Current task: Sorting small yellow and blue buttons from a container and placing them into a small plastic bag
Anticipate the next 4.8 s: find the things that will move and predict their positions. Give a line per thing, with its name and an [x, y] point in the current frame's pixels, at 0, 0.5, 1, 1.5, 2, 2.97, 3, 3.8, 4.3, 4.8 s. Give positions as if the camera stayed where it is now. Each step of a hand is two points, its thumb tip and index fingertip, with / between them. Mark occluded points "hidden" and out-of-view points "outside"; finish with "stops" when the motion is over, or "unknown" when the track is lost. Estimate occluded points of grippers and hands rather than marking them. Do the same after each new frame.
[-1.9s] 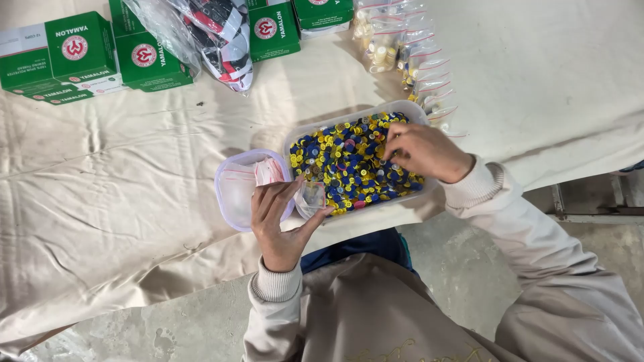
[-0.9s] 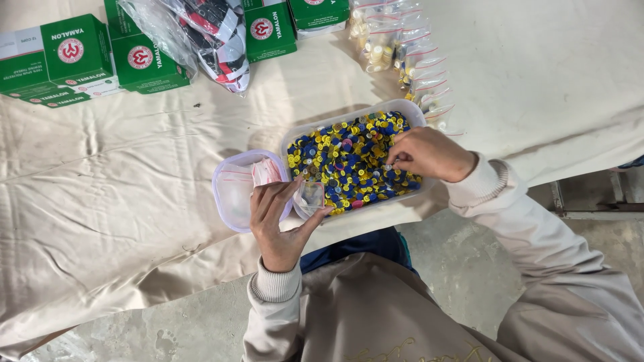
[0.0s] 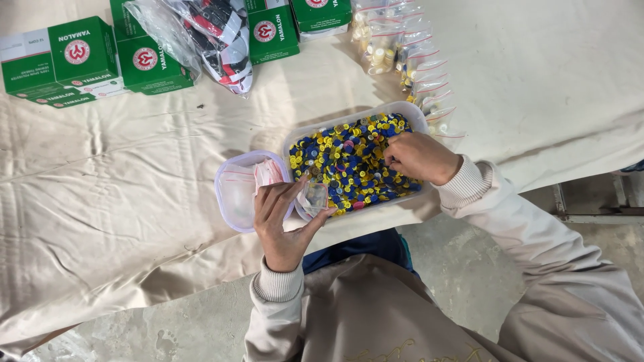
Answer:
small clear zip bag: [313, 198] [345, 195] [334, 194] [332, 194] [330, 192] [331, 189] [333, 189] [327, 190] [325, 190] [333, 189]
left hand: [334, 203]/[306, 177] [362, 199]/[341, 177] [352, 200]/[327, 175] [349, 199]/[324, 176] [348, 197]/[325, 173] [349, 196]/[324, 173] [349, 196]/[325, 172] [346, 196]/[322, 173] [345, 196]/[320, 172] [350, 196]/[327, 171]
right hand: [390, 165]/[392, 165] [360, 187]/[359, 187] [381, 173]/[381, 170] [378, 180]/[379, 176] [366, 179]/[371, 180] [362, 165]/[362, 166] [361, 163]/[361, 164] [379, 176]/[378, 174] [383, 172]/[383, 171] [386, 165]/[383, 159]

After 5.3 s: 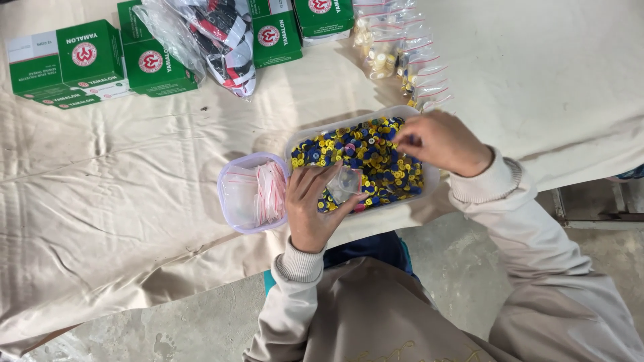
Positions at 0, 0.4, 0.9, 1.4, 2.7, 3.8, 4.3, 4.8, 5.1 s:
small clear zip bag: [344, 185] [341, 186] [337, 189] [354, 186] [342, 181] [334, 179] [339, 177] [331, 181] [329, 182]
left hand: [361, 191]/[340, 165] [359, 192]/[336, 167] [356, 195]/[332, 170] [370, 192]/[351, 167] [360, 187]/[338, 162] [351, 186]/[329, 162] [357, 184]/[334, 159] [349, 188]/[325, 163] [347, 188]/[324, 164]
right hand: [396, 146]/[395, 147] [407, 155]/[412, 154] [396, 155]/[400, 160] [385, 172]/[382, 168] [371, 145]/[370, 143] [367, 138]/[363, 137] [380, 133]/[377, 124] [373, 175]/[355, 159] [383, 191]/[366, 190]

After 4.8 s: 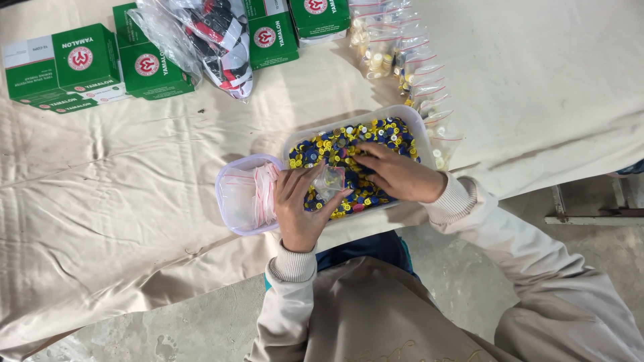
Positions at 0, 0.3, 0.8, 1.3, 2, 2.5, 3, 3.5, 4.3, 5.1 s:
left hand: [347, 188]/[322, 164] [345, 189]/[321, 165] [343, 189]/[319, 166] [342, 187]/[317, 165] [346, 190]/[321, 167] [349, 189]/[324, 168] [359, 185]/[336, 162] [355, 185]/[331, 163] stops
right hand: [371, 174]/[353, 159] [381, 191]/[365, 190] [373, 135]/[372, 135] [355, 131]/[363, 134] [381, 129]/[378, 132] [370, 137]/[368, 132] [373, 144]/[367, 140] [383, 139]/[389, 136] [392, 140]/[386, 136] [389, 137]/[394, 137]

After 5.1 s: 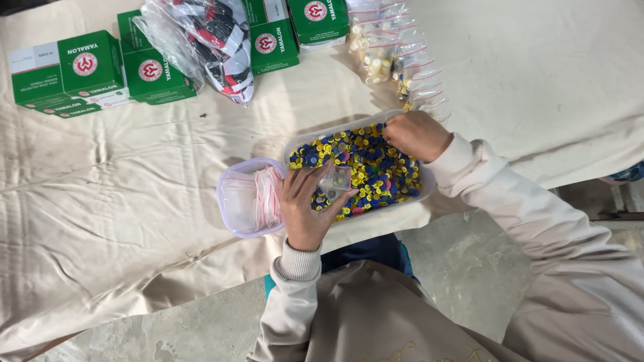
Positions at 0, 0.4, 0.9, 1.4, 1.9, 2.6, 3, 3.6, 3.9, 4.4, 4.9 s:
small clear zip bag: [335, 181] [344, 178] [344, 178] [334, 180] [334, 181] [350, 179] [344, 179] [357, 180] [343, 181] [343, 180] [356, 177]
left hand: [353, 187]/[330, 167] [360, 185]/[339, 161] [363, 183]/[340, 160] [352, 186]/[327, 162] [351, 187]/[328, 165] [368, 187]/[347, 161] [360, 187]/[337, 160] [371, 189]/[352, 164] [361, 187]/[339, 162] [359, 187]/[337, 161] [374, 185]/[353, 159]
right hand: [389, 141]/[393, 141] [373, 158]/[365, 157] [373, 167]/[360, 161] [407, 146]/[414, 154] [398, 156]/[396, 153] [386, 156]/[378, 148] [409, 156]/[413, 155] [370, 185]/[363, 166] [396, 150]/[399, 148] [396, 158]/[399, 153] [375, 160]/[370, 147]

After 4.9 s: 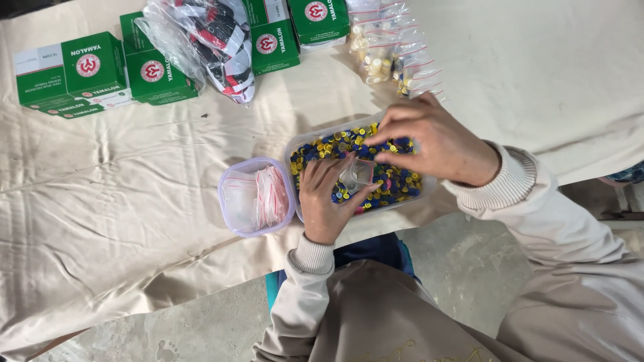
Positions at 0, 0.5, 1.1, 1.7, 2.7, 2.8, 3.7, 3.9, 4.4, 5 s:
small clear zip bag: [356, 175] [338, 178] [327, 178] [324, 179] [337, 179] [336, 180] [327, 177] stops
left hand: [374, 182]/[353, 157] [355, 184]/[333, 160] [345, 184]/[322, 163] [344, 185]/[319, 161] [353, 185]/[331, 162] [351, 187]/[330, 164] [344, 183]/[321, 162] stops
right hand: [375, 157]/[370, 144] [390, 141]/[380, 130] [379, 178]/[358, 178] [360, 146]/[365, 146] [346, 181]/[338, 159] [344, 169]/[338, 151] [363, 148]/[359, 148] [374, 135]/[373, 135] [360, 154]/[361, 153] [365, 153]/[366, 148]

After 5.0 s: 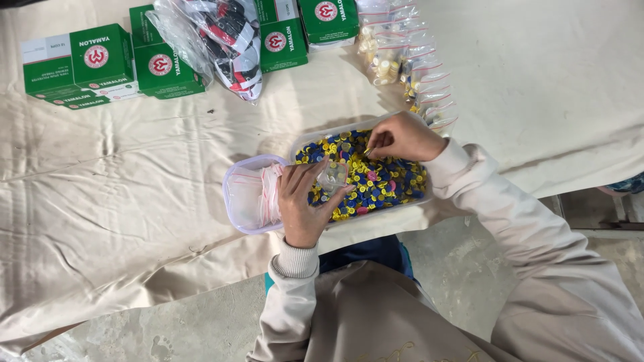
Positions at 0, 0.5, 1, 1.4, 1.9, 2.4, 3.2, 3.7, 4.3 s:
small clear zip bag: [332, 177] [351, 176] [356, 175] [341, 177] [335, 176] [337, 176] [352, 177] [342, 175] [338, 175]
small yellow button: hidden hidden hidden hidden hidden hidden [365, 121] [342, 107] [342, 107]
left hand: [350, 184]/[328, 160] [366, 183]/[346, 159] [371, 183]/[353, 159] [357, 185]/[334, 160] [352, 184]/[328, 158] [354, 184]/[330, 161] [368, 187]/[349, 159] [358, 183]/[337, 157] [355, 182]/[334, 158]
right hand: [370, 155]/[371, 150] [381, 144]/[377, 140] [365, 165]/[360, 160] [386, 131]/[385, 132] [404, 151]/[401, 151] [398, 142]/[392, 137] [380, 145]/[374, 125] [407, 141]/[413, 144] [396, 155]/[398, 153]

